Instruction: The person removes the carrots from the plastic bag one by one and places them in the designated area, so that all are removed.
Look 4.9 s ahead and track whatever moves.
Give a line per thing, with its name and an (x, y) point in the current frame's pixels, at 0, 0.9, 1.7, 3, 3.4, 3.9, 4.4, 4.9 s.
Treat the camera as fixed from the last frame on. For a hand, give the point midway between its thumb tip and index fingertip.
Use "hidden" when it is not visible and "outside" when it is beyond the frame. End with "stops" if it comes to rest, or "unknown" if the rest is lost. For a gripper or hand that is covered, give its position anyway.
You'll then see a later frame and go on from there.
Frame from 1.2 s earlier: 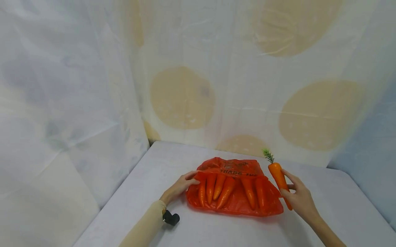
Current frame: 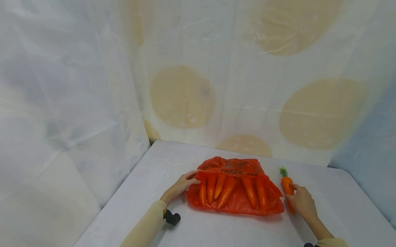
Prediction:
right hand: (290, 191) (291, 191) (289, 181) (273, 179) (261, 183) (243, 189) (233, 186) (231, 188)

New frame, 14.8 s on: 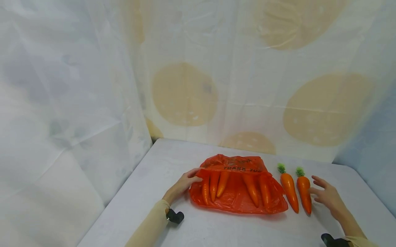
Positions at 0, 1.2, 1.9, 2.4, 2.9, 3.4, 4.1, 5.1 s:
right hand: (311, 182) (280, 171) (251, 191) (249, 188) (246, 190) (247, 188) (248, 185) (252, 186)

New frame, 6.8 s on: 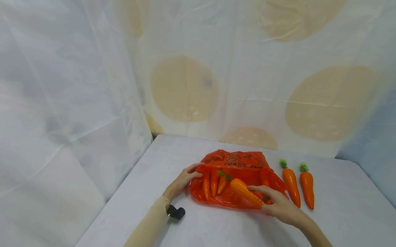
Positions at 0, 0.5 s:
orange carrot with green top: (246, 192) (251, 184)
right hand: (254, 198) (261, 190)

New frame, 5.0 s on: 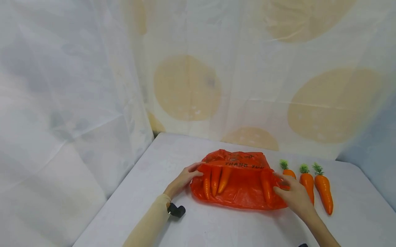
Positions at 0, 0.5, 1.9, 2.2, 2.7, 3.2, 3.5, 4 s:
orange carrot with green top: (225, 178) (225, 178) (224, 178) (225, 178) (230, 178) (233, 176) (235, 177) (238, 180)
right hand: (275, 181) (249, 183) (226, 180) (227, 181) (233, 180) (235, 177) (237, 176) (240, 179)

